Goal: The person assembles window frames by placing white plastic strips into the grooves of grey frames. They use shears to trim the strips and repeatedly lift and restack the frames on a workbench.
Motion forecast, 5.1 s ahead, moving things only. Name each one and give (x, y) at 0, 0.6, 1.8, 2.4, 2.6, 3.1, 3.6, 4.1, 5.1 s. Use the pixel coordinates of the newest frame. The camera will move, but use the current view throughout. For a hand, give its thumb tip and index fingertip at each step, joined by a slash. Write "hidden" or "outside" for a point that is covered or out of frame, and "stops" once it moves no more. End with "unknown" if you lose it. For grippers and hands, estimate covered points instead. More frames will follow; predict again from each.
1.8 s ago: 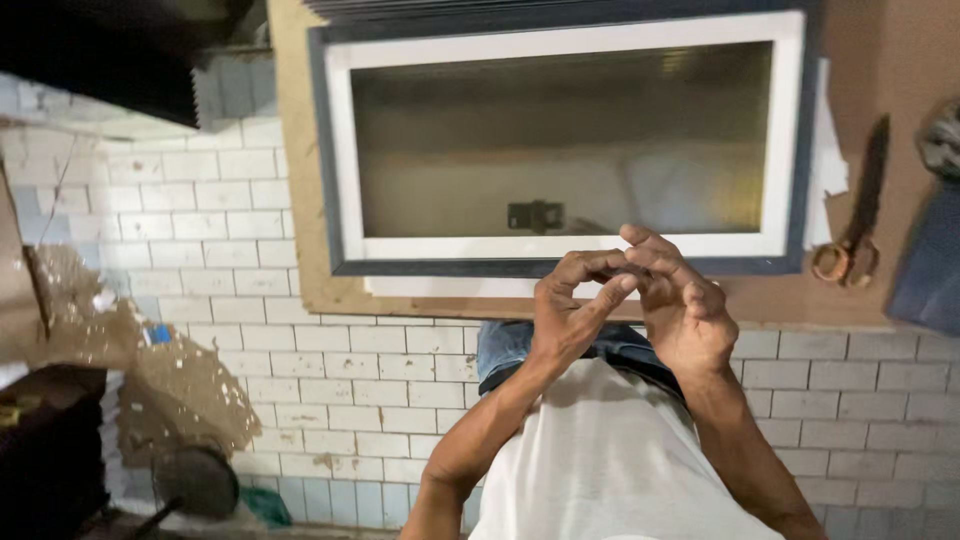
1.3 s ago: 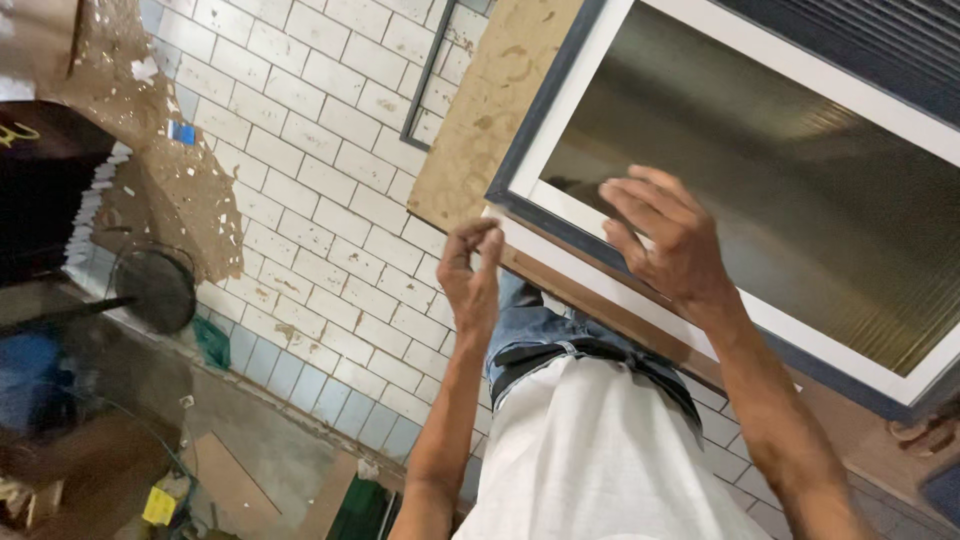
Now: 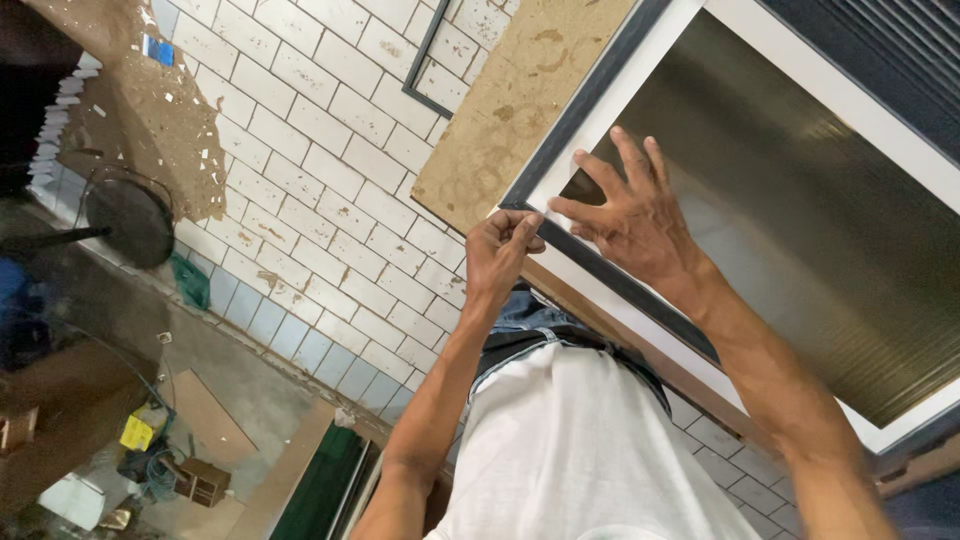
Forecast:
grey window frame with glass and white border: (780, 213) (780, 213) (780, 213) (779, 263) (808, 293) outside outside outside outside
small piece of clear tape: (546, 212) (560, 226) hidden hidden hidden hidden hidden hidden hidden
left hand: (535, 215)/(537, 220) (544, 237)/(556, 232) (504, 203)/(496, 172) (528, 179)/(515, 161) (511, 199)/(496, 172) outside outside outside (657, 378)/(665, 375)
right hand: (568, 228)/(553, 205) (568, 218)/(568, 208) (581, 280)/(616, 229) (889, 412)/(913, 413) (920, 452)/(945, 444) outside outside outside (752, 422)/(770, 418)

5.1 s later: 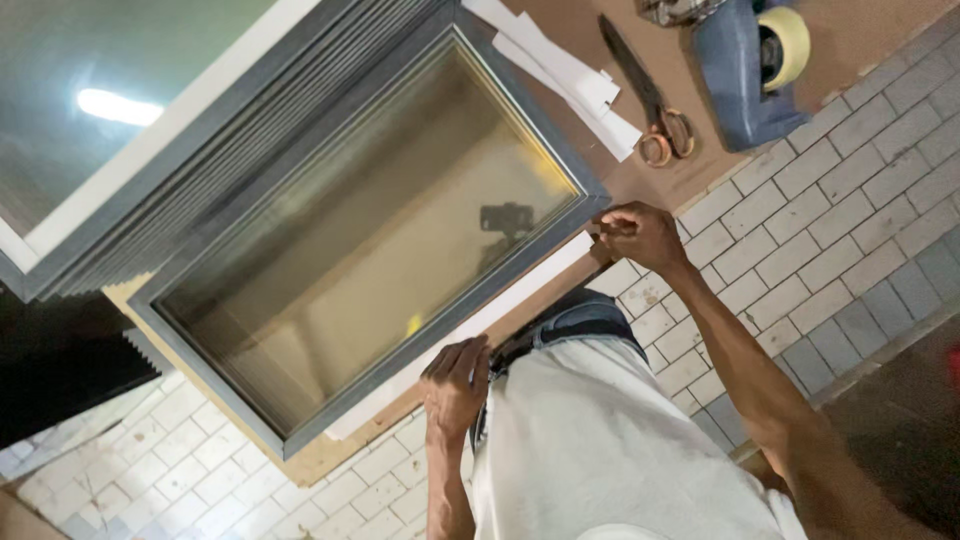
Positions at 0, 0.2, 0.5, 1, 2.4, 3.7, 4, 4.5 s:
long white plastic strip: (465, 333) (469, 333) (463, 340) (457, 341) (375, 358) (199, 368) (206, 370) (323, 261)
left hand: (482, 349)/(481, 341) (472, 354)/(460, 332) (467, 348)/(453, 330) (464, 345)/(451, 320) (369, 406)/(363, 400) (253, 389)/(219, 409) (251, 391)/(217, 413) (367, 257)/(319, 235)
right hand: (600, 234)/(602, 213) (593, 257)/(584, 226) (590, 254)/(581, 237) (592, 246)/(580, 224) (594, 221)/(569, 195) (255, 306)/(195, 264) (461, 136)/(446, 52) (526, 179)/(525, 117)

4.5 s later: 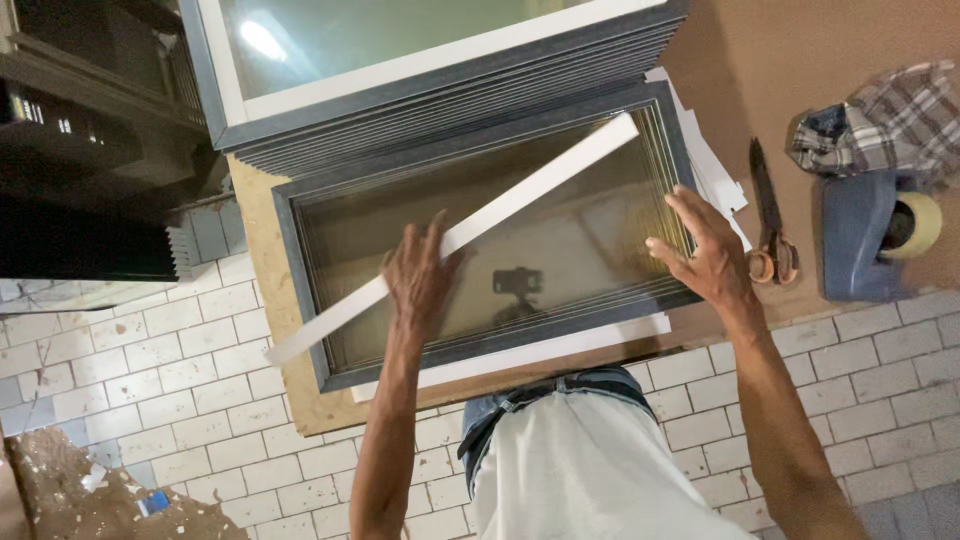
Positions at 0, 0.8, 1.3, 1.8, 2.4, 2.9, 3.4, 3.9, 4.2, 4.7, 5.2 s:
long white plastic strip: (456, 237) (486, 155) (474, 180) stops
long white plastic strip: hidden hidden hidden (521, 359) (520, 360) (518, 384) (550, 343) (524, 358) (566, 373) (526, 312) (534, 304)
left hand: (469, 254)/(441, 218) (355, 213)/(309, 193) (284, 214)/(252, 219) (431, 345)/(433, 344) (510, 374)/(508, 355) (508, 397)/(516, 382) (467, 382)/(457, 360) (477, 388)/(472, 368) (467, 407)/(462, 389) (421, 354)/(388, 334) (401, 341)/(371, 324)
right hand: (648, 245)/(670, 195) (615, 181)/(638, 131) (702, 267)/(709, 239) (673, 337)/(681, 312) (668, 345)/(672, 326) (668, 348)/(668, 337) (732, 305)/(736, 287) (665, 329)/(668, 321) (721, 336)/(725, 328) (703, 271)/(705, 257) (699, 267)/(707, 252)

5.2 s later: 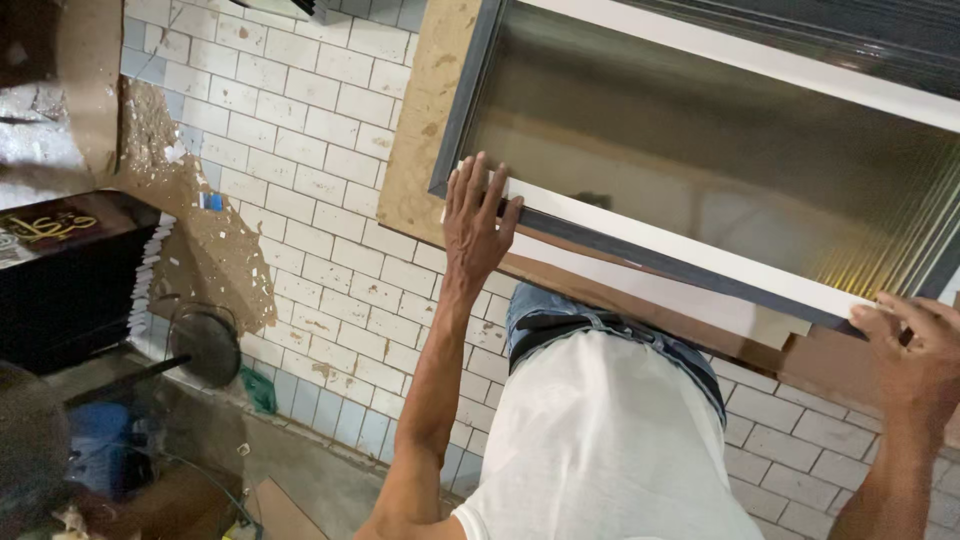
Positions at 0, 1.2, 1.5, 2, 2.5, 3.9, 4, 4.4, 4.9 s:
long white plastic strip: (667, 246) (691, 244) (702, 251) (684, 208) (679, 222) (666, 248) stops
long white plastic strip: hidden hidden (711, 264) (653, 315) (644, 314) (680, 321) (677, 323) (626, 283) (624, 285)
left hand: (520, 197)/(505, 162) (684, 264)/(698, 232) (689, 269)/(706, 234) (684, 228)/(704, 204) (597, 218)/(593, 174) (533, 315)/(539, 293) (525, 311)/(538, 293) (483, 259)/(497, 254) (457, 237)/(443, 216)
right hand: (862, 320)/(884, 313) (868, 355)/(911, 320) (868, 367)/(897, 348) (824, 397)/(829, 384) (909, 374)/outside (741, 372)/(745, 366) (751, 363)/(757, 353) (759, 364)/(764, 347) (772, 362)/(775, 345)

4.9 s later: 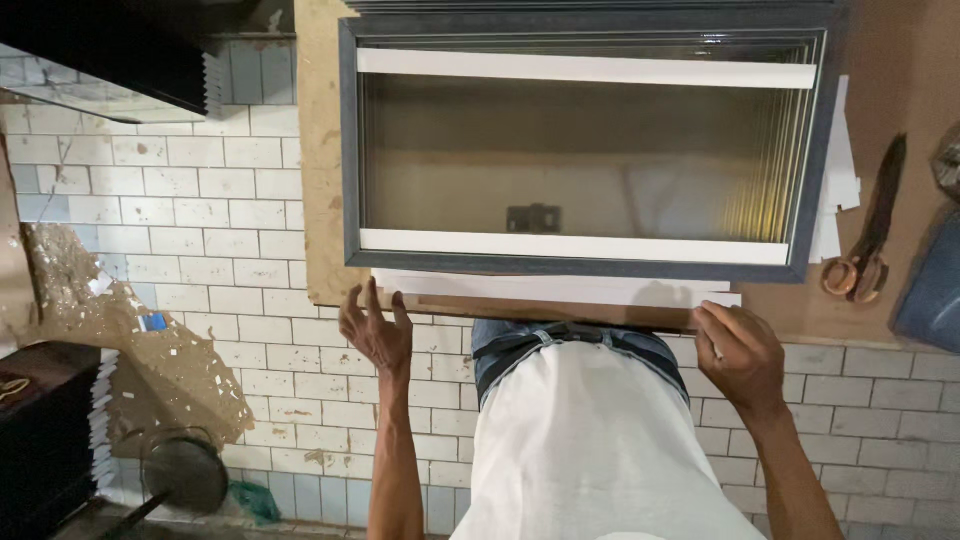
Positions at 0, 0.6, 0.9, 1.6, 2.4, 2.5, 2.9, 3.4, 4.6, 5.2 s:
long white plastic strip: (585, 69) (579, 49) (569, 56) stops
short white plastic strip: hidden hidden (842, 141) (815, 164) (862, 128) (846, 137) (841, 161) (769, 169) (775, 175) (770, 164)
left hand: (393, 292)/(373, 276) (434, 99)/(412, 62) (436, 108)/(400, 67) (672, 236)/(689, 212) (700, 257)/(711, 239) (702, 252)/(713, 234) (783, 238)/(778, 218) (757, 163)/(768, 95) (759, 196)/(790, 69) (751, 193)/(771, 72)
right hand: (702, 323)/(699, 307) (703, 111)/(748, 62) (843, 177)/(881, 146) (819, 195)/(843, 186) (827, 199)/(849, 191) (836, 192)/(851, 193) (808, 265)/(799, 264) (751, 264)/(760, 247) (739, 300)/(772, 274) outside

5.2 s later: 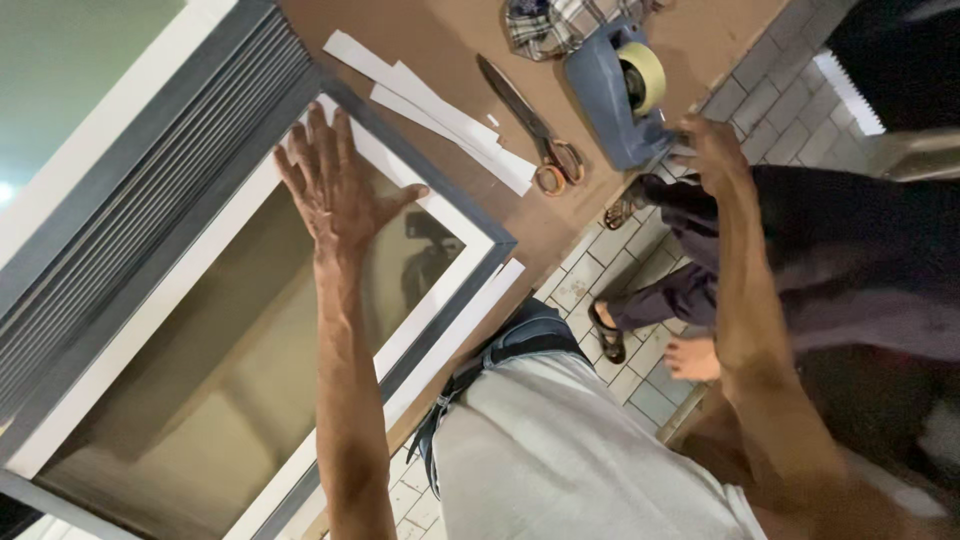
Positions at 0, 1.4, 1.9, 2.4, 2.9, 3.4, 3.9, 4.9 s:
small piece of clear tape: hidden (641, 163) (395, 164) (364, 138) (359, 94) (339, 90) (336, 86) hidden
left hand: (428, 192)/(336, 109) (418, 196)/(324, 107) (404, 176)/(396, 170) (365, 153)/(364, 152) (363, 146)/(321, 121) (374, 145)/(322, 124) (377, 143)/(320, 103) (368, 122)/(295, 51)
right hand: (680, 117)/(666, 115) (648, 176)/(642, 171) (452, 144)/(399, 155) (377, 132)/(368, 127) (366, 83)/(363, 83) (356, 79)/(329, 73) (355, 69)/(327, 74) (686, 104)/(684, 90)

